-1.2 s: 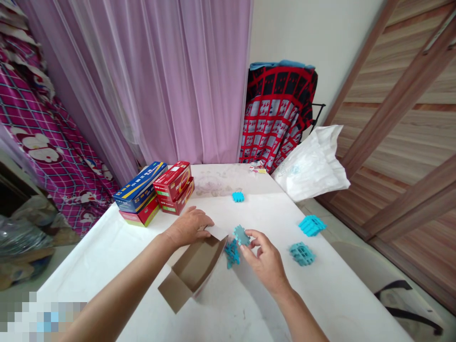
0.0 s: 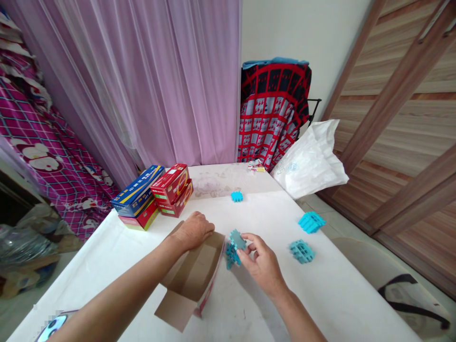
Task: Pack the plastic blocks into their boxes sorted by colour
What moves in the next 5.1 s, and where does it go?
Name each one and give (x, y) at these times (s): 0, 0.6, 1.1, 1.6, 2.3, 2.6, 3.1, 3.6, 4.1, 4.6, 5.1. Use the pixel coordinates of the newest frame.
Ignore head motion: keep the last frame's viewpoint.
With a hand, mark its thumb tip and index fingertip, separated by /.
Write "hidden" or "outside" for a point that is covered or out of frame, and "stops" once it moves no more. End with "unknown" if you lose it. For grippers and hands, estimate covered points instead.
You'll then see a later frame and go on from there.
open cardboard box: (197, 272) (201, 281) (202, 285) (198, 266) (201, 255) stops
grey-teal solid square block: (237, 239) (214, 244) (206, 250) (210, 247) (210, 247) (210, 247) hidden hidden hidden hidden hidden
stack of grey-teal window blocks: (302, 250) (302, 250) (302, 250) (302, 250) (306, 246) (287, 237) (213, 242) stops
stack of grey-teal window blocks: (302, 256) (302, 256) (302, 256) (302, 256) (302, 256) (302, 256) (302, 256) (302, 256) (302, 249) (244, 247) (202, 261)
left hand: (211, 232)/(207, 237) (197, 294)/(191, 237) (213, 340)/(188, 277) (195, 305)/(186, 263) (194, 285)/(180, 251) (197, 286)/(180, 255) (198, 287)/(182, 256) stops
right hand: (241, 250)/(242, 238) (224, 254)/(220, 239) (214, 260)/(210, 246) (291, 235)/(287, 232) (305, 254)/(307, 244) (281, 244)/(284, 230) (216, 245)/(216, 230) (306, 247)/(306, 243) (302, 256)/(306, 244) (250, 258)/(251, 238) (209, 264)/(210, 242)

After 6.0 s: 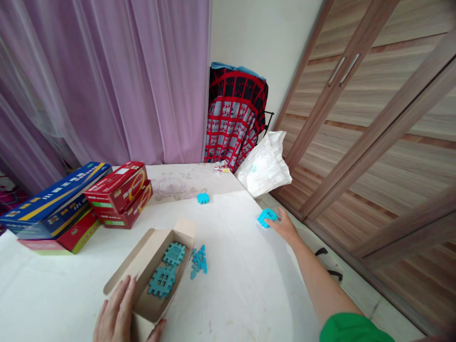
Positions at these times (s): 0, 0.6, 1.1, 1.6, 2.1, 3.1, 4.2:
open cardboard box: (161, 276) (162, 277) (160, 277) (159, 280) (161, 278) (159, 279) (152, 281)
stack of bright blue window blocks: (262, 218) (257, 219) (226, 232) (226, 232) (228, 232) (183, 270) (153, 288)
stack of bright blue window blocks: (262, 223) (256, 225) (224, 238) (218, 240) (212, 238) stops

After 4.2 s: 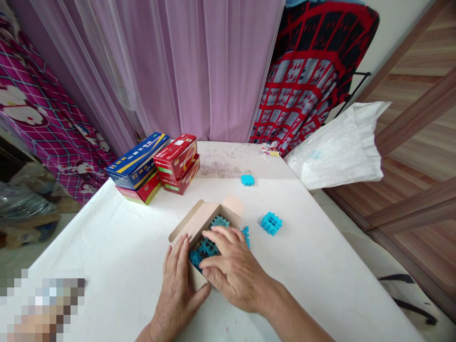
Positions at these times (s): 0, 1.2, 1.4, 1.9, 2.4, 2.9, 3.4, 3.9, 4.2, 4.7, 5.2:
stack of bright blue window blocks: (205, 250) (200, 254) stops
stack of bright blue window blocks: (271, 223) (271, 223) (271, 223) (270, 222) (252, 227) (209, 243) (224, 224) (210, 241) (206, 245) stops
right hand: (203, 271)/(201, 272) (209, 250)/(203, 250) (238, 224)/(229, 225) (269, 231)/(270, 209) (250, 238)/(250, 210) (209, 255)/(211, 229) (223, 234)/(223, 212) (209, 252)/(209, 229) (209, 255)/(208, 242) (213, 247)/(216, 236) (242, 183)/(254, 172)

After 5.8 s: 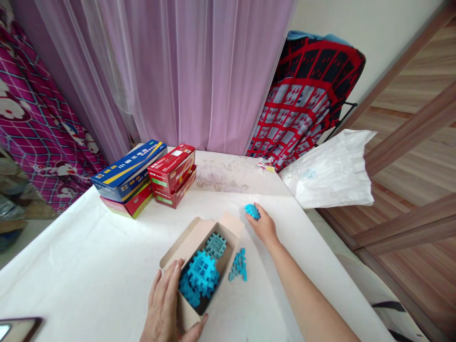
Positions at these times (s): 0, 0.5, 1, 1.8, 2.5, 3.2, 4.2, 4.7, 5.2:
stack of bright blue window blocks: (202, 270) (202, 270) (202, 270) (202, 270) (202, 270) (194, 278) (190, 283) (198, 278) (194, 283)
stack of bright blue square blocks: (252, 211) (240, 239) (215, 253) (204, 257) (207, 257) (211, 258) stops
right hand: (247, 214)/(252, 204) (237, 246)/(238, 217) (219, 256)/(217, 230) (204, 257)/(207, 260) (197, 261)/(196, 265) (193, 301)/(196, 285) (195, 286)/(188, 278) (207, 274)/(203, 278) (204, 288)/(204, 296)

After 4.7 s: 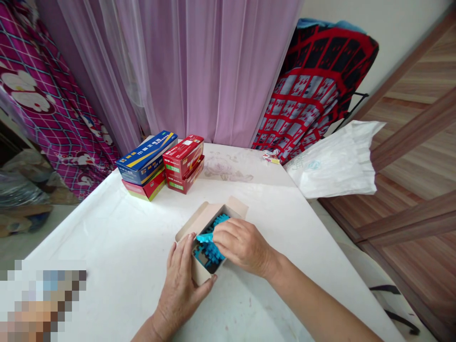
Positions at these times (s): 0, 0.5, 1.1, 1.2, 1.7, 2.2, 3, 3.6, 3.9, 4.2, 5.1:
stack of bright blue window blocks: (209, 244) (206, 248) (219, 240) (219, 241) (211, 254) stops
stack of bright blue square blocks: (222, 221) (222, 221) (222, 221) (222, 221) (222, 225) (219, 229) (213, 231) (223, 224) (221, 222) (221, 220) (222, 226)
right hand: (217, 240)/(213, 244) (215, 250)/(214, 257) (237, 226)/(229, 221) (239, 226)/(232, 223) (230, 228)/(225, 227) (221, 242)/(219, 241) (220, 235)/(215, 238) (224, 234)/(226, 236) (215, 241)/(217, 243) (212, 242)/(215, 241) (232, 219)/(232, 222)

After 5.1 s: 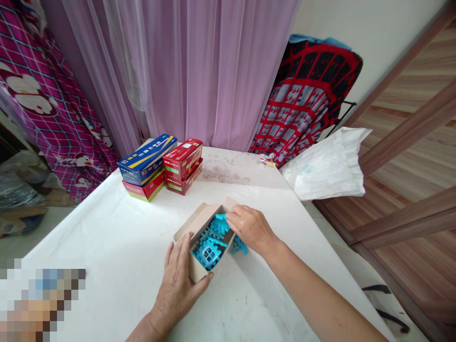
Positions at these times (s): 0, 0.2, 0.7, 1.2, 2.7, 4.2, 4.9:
right hand: (230, 219)/(230, 222) (225, 230)/(229, 232) (217, 245)/(221, 247) (234, 217)/(234, 222) (203, 246)/(204, 249) (220, 244)/(227, 242) (221, 232)/(229, 238)

